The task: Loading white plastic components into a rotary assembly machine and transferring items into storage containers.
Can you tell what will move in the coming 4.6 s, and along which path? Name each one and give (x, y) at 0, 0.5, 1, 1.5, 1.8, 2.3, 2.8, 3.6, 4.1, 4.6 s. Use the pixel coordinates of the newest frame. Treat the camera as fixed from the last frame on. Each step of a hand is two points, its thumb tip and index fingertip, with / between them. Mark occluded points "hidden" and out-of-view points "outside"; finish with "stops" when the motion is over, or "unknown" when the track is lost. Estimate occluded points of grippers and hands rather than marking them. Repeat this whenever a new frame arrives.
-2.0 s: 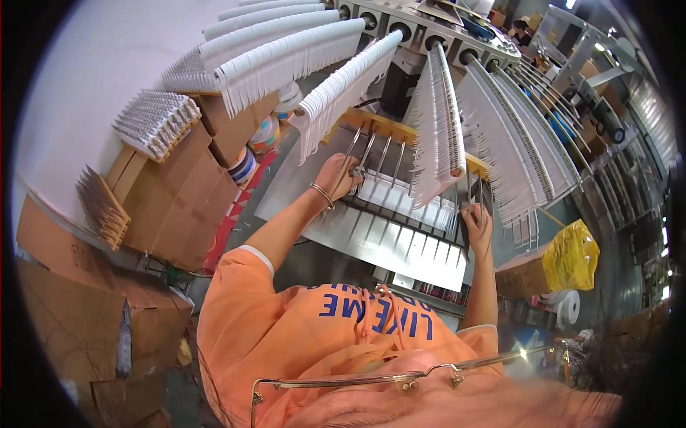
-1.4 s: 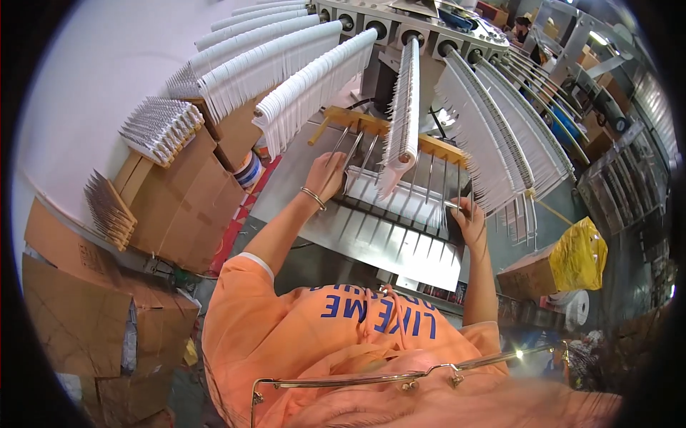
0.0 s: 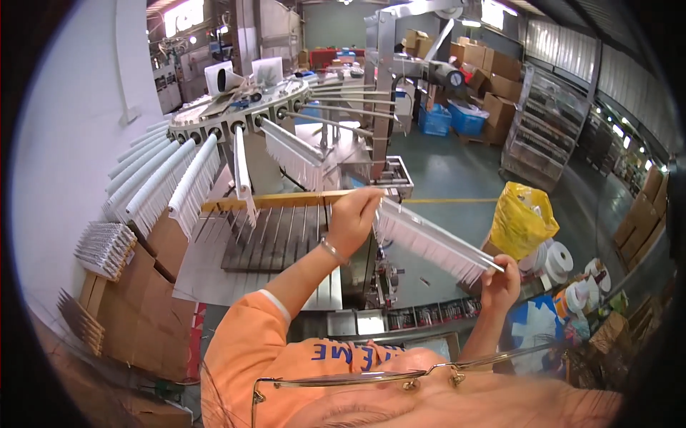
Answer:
thin metal transfer rod: (442, 233) (429, 157) (335, 125) (325, 122) (330, 124) (341, 130) (431, 172) (370, 269) (361, 261) (374, 273)
row of white plastic pieces: (431, 242) (408, 168) (342, 137) (336, 134) stops
left hand: (374, 199)/(377, 192) (361, 174)/(365, 150) (291, 289)/(292, 283) (270, 284)/(271, 283) (268, 285)/(269, 282) (265, 282)/(266, 280) (266, 286)/(267, 283) (362, 213)/(364, 212) (369, 230)/(375, 229) (374, 211)/(377, 212)
right hand: (512, 264)/(500, 258) (489, 179)/(473, 170) (415, 136)/(402, 139) (417, 132)/(405, 144) (420, 134)/(405, 148) (435, 140)/(418, 152) (518, 199)/(499, 209) (416, 327)/(414, 316) (394, 299)/(394, 290) (411, 323)/(410, 315)

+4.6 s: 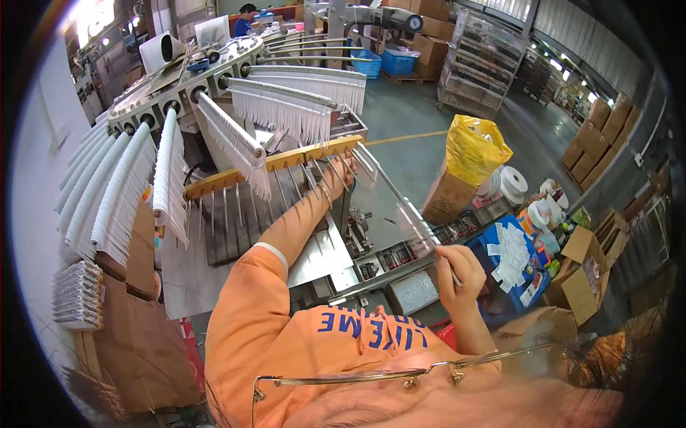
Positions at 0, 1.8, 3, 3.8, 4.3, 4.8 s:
thin metal transfer rod: (415, 215) (267, 224) stops
wooden rack with metal prongs: (277, 163) (251, 153) (96, 373) (87, 372) stops
wooden rack with metal prongs and white pieces: (78, 323) (78, 323) (78, 323) (80, 333) (126, 376) (145, 368)
row of white plastic pieces: (416, 227) (263, 238) stops
left hand: (354, 157)/(357, 158) (153, 207)/(152, 191) (122, 379)/(120, 374) (105, 354)/(107, 344) (166, 418)/(175, 412) (158, 396)/(163, 396)
right hand: (447, 255)/(444, 249) (374, 149)/(357, 139) (94, 317)/(89, 314) (98, 353)/(98, 347) (70, 316)/(67, 312) (96, 321)/(97, 308)

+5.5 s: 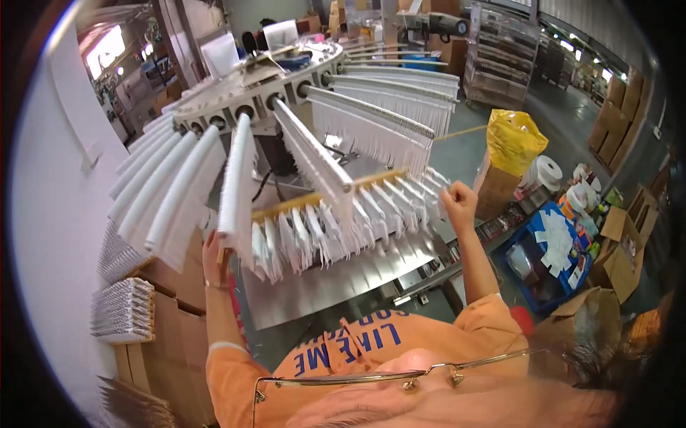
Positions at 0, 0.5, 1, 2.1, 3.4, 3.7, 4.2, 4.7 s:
thin metal transfer rod: (361, 221) (361, 221) (361, 221) (361, 221) (337, 283) (306, 292) (290, 299) (315, 296)
wooden rack with metal prongs and white pieces: (330, 203) (314, 205) (362, 188) (347, 176) (332, 179) stops
row of white plastic pieces: (363, 234) (363, 234) (363, 234) (363, 234) (348, 292) (313, 317) (286, 308) (313, 310)
left hand: (224, 243)/(225, 231) (219, 251)/(219, 241) (231, 234)/(228, 229) (222, 236)/(219, 226) (292, 278)/(295, 274) (274, 221)/(276, 214) (284, 209)/(285, 214) (285, 208)/(289, 208)
right hand: (445, 190)/(456, 201) (444, 177)/(456, 186) (453, 181)/(464, 191) (437, 179)/(449, 182) (414, 308)/(409, 306) (378, 359)/(379, 349) (359, 359)/(352, 354) (382, 371)/(376, 363)

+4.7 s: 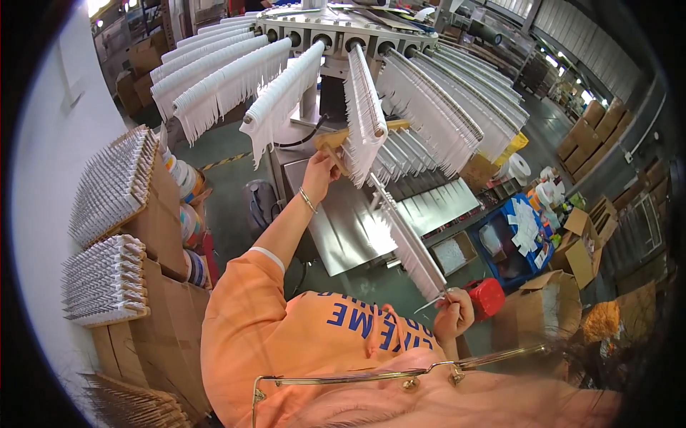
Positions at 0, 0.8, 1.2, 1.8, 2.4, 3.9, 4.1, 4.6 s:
thin metal transfer rod: (409, 230) (404, 208) (409, 221) (422, 230) (455, 250) (535, 158) (531, 146) (514, 98)
row of white plastic pieces: (409, 244) (398, 218) (402, 231) (413, 242) (444, 261) (510, 168) (506, 155) (485, 102)
left hand: (336, 152)/(339, 152) (345, 163)/(347, 157) (354, 185)/(358, 171) (361, 201)/(365, 184) (400, 201)/(411, 194) (495, 134)/(495, 131) (496, 125)/(495, 123) (483, 95)/(486, 75)
right hand: (455, 302)/(449, 296) (441, 261)/(438, 255) (456, 284)/(457, 279) (469, 296)/(470, 294) (498, 305)/(498, 304) (541, 186)/(542, 182) (534, 170)/(534, 166) (519, 116)/(519, 113)

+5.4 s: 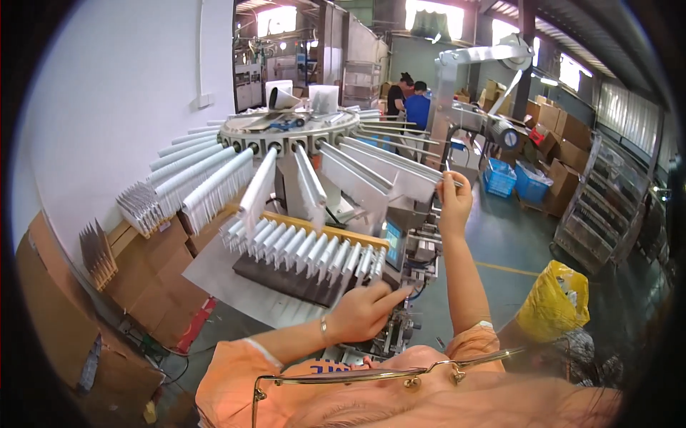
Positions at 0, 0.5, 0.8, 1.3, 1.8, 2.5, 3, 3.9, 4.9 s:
thin metal transfer rod: (400, 162) (401, 162) (404, 166) (413, 169) (458, 198) (496, 243) (346, 327) (195, 259) (210, 252)
row of white plastic pieces: hidden hidden hidden (446, 200) (482, 230) (529, 288) (356, 373) (180, 286) (205, 260)
left hand: (384, 309)/(405, 288) (284, 309)/(289, 304) (269, 313)/(267, 312) (286, 309)/(289, 306) (287, 307)/(290, 305) (292, 305)/(294, 303) (247, 295)/(253, 293) (261, 231)/(267, 230) (273, 232)/(276, 236)
right hand: (450, 177)/(447, 177) (468, 180)/(457, 187) (476, 183)/(461, 192) (487, 189)/(471, 198) (530, 217)/(511, 224) (567, 287)/(552, 292) (389, 397)/(379, 387) (177, 303)/(174, 291) (200, 286)/(199, 279)

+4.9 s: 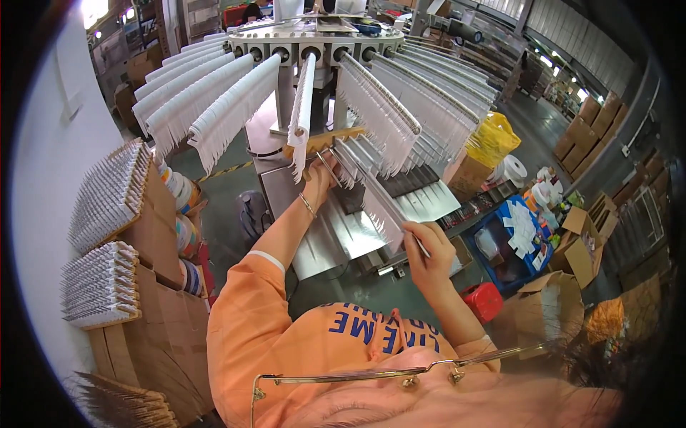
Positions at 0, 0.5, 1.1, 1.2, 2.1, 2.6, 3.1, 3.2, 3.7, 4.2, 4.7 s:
thin metal transfer rod: (384, 196) (379, 190) (397, 210) (407, 224) (464, 222) (508, 150) (487, 83) (486, 81) (444, 57) (433, 56) (432, 57)
row of white plastic pieces: (381, 212) (374, 197) (392, 220) (403, 232) (459, 230) (508, 157) (486, 90) (485, 87) (442, 65) (431, 65) (429, 65)
left hand: (335, 157)/(340, 158) (337, 158)/(338, 164) (347, 181)/(351, 174) (352, 199)/(355, 185) (417, 210)/(425, 203) (491, 143)/(491, 138) (462, 72)/(464, 59) (459, 73)/(460, 58) (489, 159)/(495, 145) (412, 204)/(413, 199) (406, 206)/(407, 201)
right hand: (414, 236)/(412, 228) (413, 238)/(406, 228) (441, 261)/(440, 255) (463, 270)/(464, 265) (509, 231)/(508, 227) (529, 154)/(526, 154) (509, 99)/(504, 96) (509, 94)/(503, 91) (472, 66)/(465, 66) (476, 66)/(469, 72) (478, 66)/(471, 73)

